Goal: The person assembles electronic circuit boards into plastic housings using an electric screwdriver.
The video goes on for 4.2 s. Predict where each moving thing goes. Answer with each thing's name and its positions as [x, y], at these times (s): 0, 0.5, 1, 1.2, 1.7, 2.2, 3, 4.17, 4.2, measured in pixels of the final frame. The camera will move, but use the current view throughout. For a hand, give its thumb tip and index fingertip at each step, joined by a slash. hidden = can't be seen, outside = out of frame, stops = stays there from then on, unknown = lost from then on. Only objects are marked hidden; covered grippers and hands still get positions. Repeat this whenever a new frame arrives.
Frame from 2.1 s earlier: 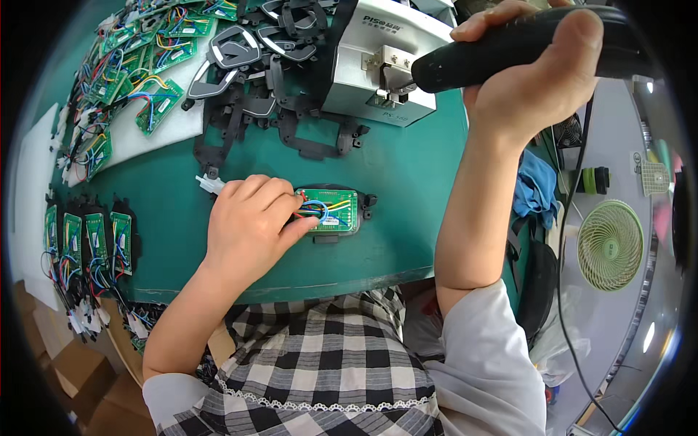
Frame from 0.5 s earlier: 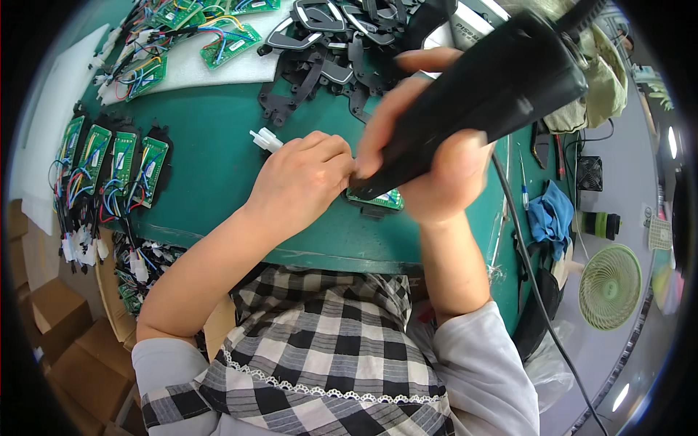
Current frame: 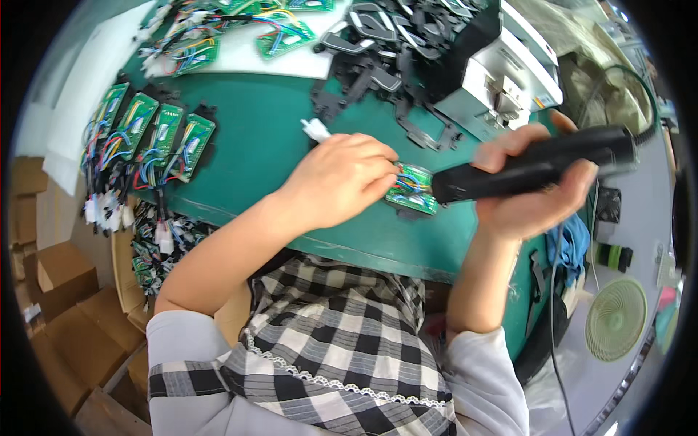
black electric screwdriver: [529, 167] [515, 157] [539, 179] [555, 179] [544, 171] [541, 180] [546, 188] [603, 127] [603, 129]
green circuit board in black housing: [412, 190] [415, 195] [421, 203] [420, 194] hidden hidden hidden hidden hidden
green circuit board with wires: [286, 38] [286, 38] [286, 38] [286, 38] [286, 38] hidden hidden [302, 52] [304, 48]
black and silver plastic housing: [344, 43] [344, 43] [344, 43] [344, 43] [344, 43] [331, 41] [418, 191] stops
left hand: [390, 181]/[389, 174] [386, 179]/[389, 170] [399, 199]/[412, 163] [401, 221]/[416, 168] [98, 86]/[87, 85] [283, 26]/[311, 22] [328, 81]/[330, 40] [280, 83]/[294, 36] [289, 83]/[299, 33]
right hand: [595, 175]/[551, 107] [541, 170]/[503, 96] [601, 184]/[561, 123] [622, 192]/[596, 135] [603, 174]/[571, 136] [595, 181]/[566, 142] [598, 194]/[573, 150] [650, 122]/[621, 95] [651, 124]/[622, 97]

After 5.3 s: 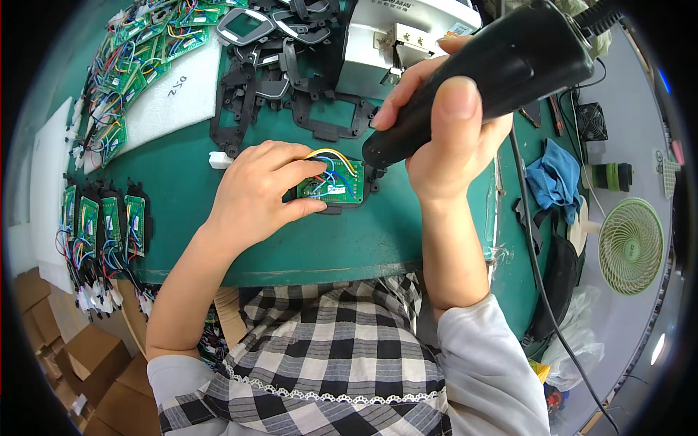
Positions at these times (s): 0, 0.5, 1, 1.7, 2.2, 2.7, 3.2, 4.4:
black electric screwdriver: [478, 82] [520, 70] [507, 20] [476, 129] [536, 78] [510, 20] [360, 35] [369, 32]
left hand: [313, 207]/[316, 168] [314, 211]/[314, 169] [311, 210]/[298, 160] [312, 204]/[293, 167] [311, 209]/[300, 172] [310, 211]/[299, 175] [315, 211]/[306, 177] [312, 212]/[300, 180]
right hand: [457, 79]/[442, 35] [573, 59]/[510, 6] [611, 28]/outside [470, 164]/[432, 69] [627, 89]/[548, 5] unknown

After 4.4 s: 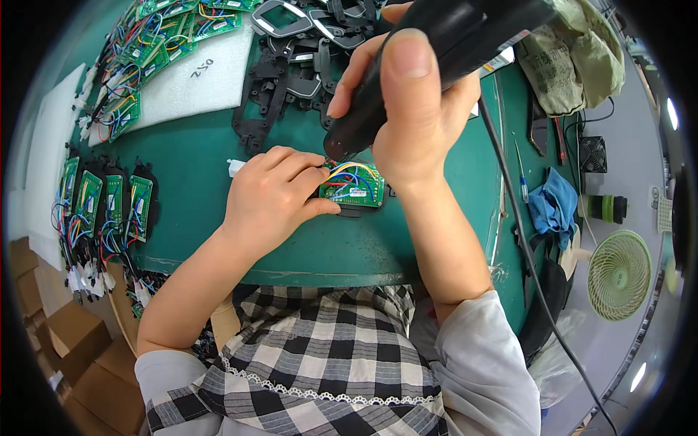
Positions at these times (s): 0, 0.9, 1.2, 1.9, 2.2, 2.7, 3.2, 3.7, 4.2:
black electric screwdriver: [431, 52] [563, 69] [548, 68] [421, 99] [413, 107] [502, 141] [473, 122] [484, 140] [493, 139]
green circuit board with wires: [352, 184] [351, 185] [351, 183] [355, 192] [358, 194] [56, 131] hidden hidden hidden
black and silver plastic housing: [357, 189] [358, 190] [358, 188] [359, 206] [360, 206] [60, 131] hidden hidden hidden
black and silver plastic housing: [281, 19] [281, 19] [281, 19] [281, 19] [281, 19] [281, 19] [281, 19] [264, 30] [337, 192]
left hand: [328, 209]/[320, 177] [329, 218]/[321, 173] [328, 215]/[321, 171] [341, 207]/[326, 165] [344, 208]/[329, 167] [64, 144]/[49, 142] [236, 45]/[232, 42] [260, 12]/outside [118, 156]/[119, 119]

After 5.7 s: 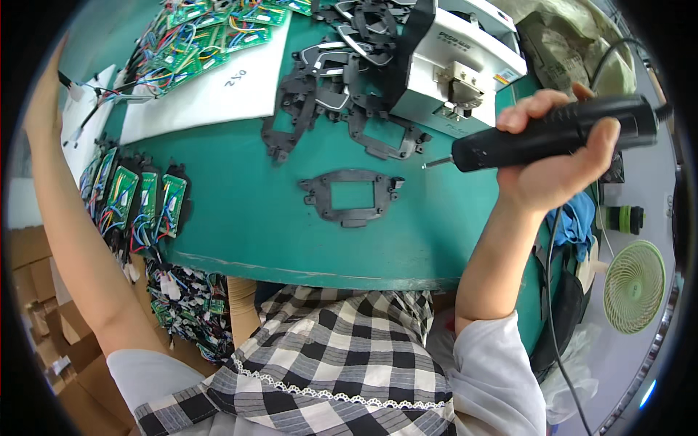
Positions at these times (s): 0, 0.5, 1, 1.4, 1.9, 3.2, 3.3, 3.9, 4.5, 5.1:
black electric screwdriver: [551, 133] [525, 145] [540, 156] [532, 137] [510, 115] [560, 69] [557, 88] [515, 164] [564, 67] [450, 72]
black and silver plastic housing: [351, 195] [351, 195] [351, 195] [351, 195] [359, 195] [382, 195] stops
green circuit board with wires: hidden [275, 9] [298, 173] [354, 197] [356, 190] [382, 187] [379, 186] [375, 189] [388, 187] [374, 189]
right hand: [613, 127]/[563, 74] [600, 147]/[556, 96] [604, 156]/[562, 106] [592, 140]/[536, 73] [525, 115]/[486, 60] [625, 89]/[576, 27] [599, 67]/[552, 29] [515, 195]/[477, 107] [635, 74]/[589, 25] [425, 38]/[422, 35]

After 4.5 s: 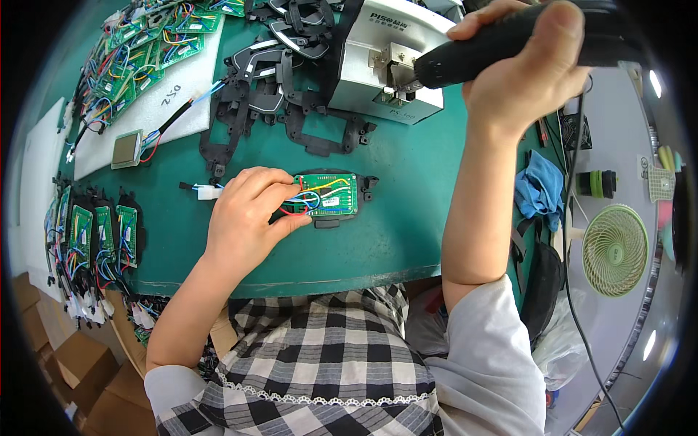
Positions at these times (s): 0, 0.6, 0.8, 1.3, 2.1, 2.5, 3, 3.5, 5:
black electric screwdriver: [518, 41] [371, 67] [328, 61] [500, 62] [397, 113] [358, 119] [327, 135] [488, 133] [479, 140]
black and silver plastic housing: [333, 198] [328, 199] [328, 201] [330, 199] [327, 208] [324, 211] [325, 220] [250, 172] hidden
green circuit board with wires: [326, 195] [327, 193] [326, 195] [324, 195] [327, 200] [326, 204] [336, 209] [256, 160] hidden
black and silver plastic housing: [221, 137] [221, 137] [221, 137] [221, 137] [221, 137] [221, 137] [221, 137] hidden [329, 236]
left hand: [298, 222]/[292, 192] [302, 219]/[294, 191] [303, 219]/[294, 192] [302, 224]/[294, 190] [298, 198]/[295, 188] [296, 197]/[290, 188] [295, 197]/[294, 191] [229, 202]/[197, 147] [292, 232]/[313, 192]
right hand: [608, 47]/outside [323, 39]/[343, 25] [244, 99]/[289, 64] [561, 48]/outside [417, 123]/[353, 42] [324, 160]/[319, 56] [274, 228]/[280, 95] [588, 119]/[516, 48] [558, 131]/[505, 75]

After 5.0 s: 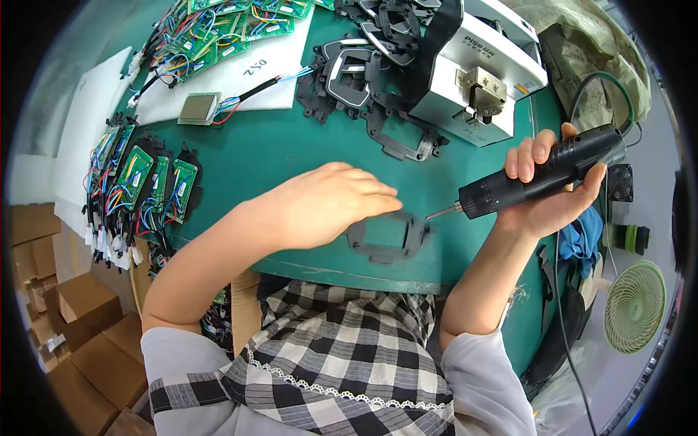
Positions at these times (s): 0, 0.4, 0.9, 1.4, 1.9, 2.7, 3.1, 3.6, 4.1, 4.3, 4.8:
black electric screwdriver: [540, 172] [541, 175] [537, 173] [541, 167] [586, 105] [563, 147] [540, 132] [550, 132] [572, 91] [563, 136] [543, 168]
black and silver plastic housing: [387, 235] [359, 237] [363, 252] [377, 202] [380, 207] [391, 198] [388, 198] [386, 198] [394, 195] [396, 190] [395, 189]
green circuit board with display and wires: [200, 108] [233, 85] [297, 100] [293, 99] [371, 202] [390, 192] [387, 193] [385, 192] [393, 189] stops
left hand: [356, 223]/[385, 190] [229, 99]/[236, 69] [345, 248]/[371, 209] [263, 107]/[312, 65] [345, 221]/[364, 176] [367, 212]/[376, 177] [368, 215]/[377, 180] [362, 218]/[377, 181] [363, 215]/[383, 176] [370, 211]/[385, 171] [364, 207]/[377, 164]
right hand: [605, 176]/[569, 119] [603, 176]/[569, 126] [598, 173]/[563, 127] [601, 167]/[566, 123] [651, 92]/[616, 63] [608, 150]/[564, 89] [542, 130]/[516, 85] [587, 120]/[545, 75] [628, 67]/[588, 46] [606, 120]/[554, 74] [541, 192]/[505, 110]

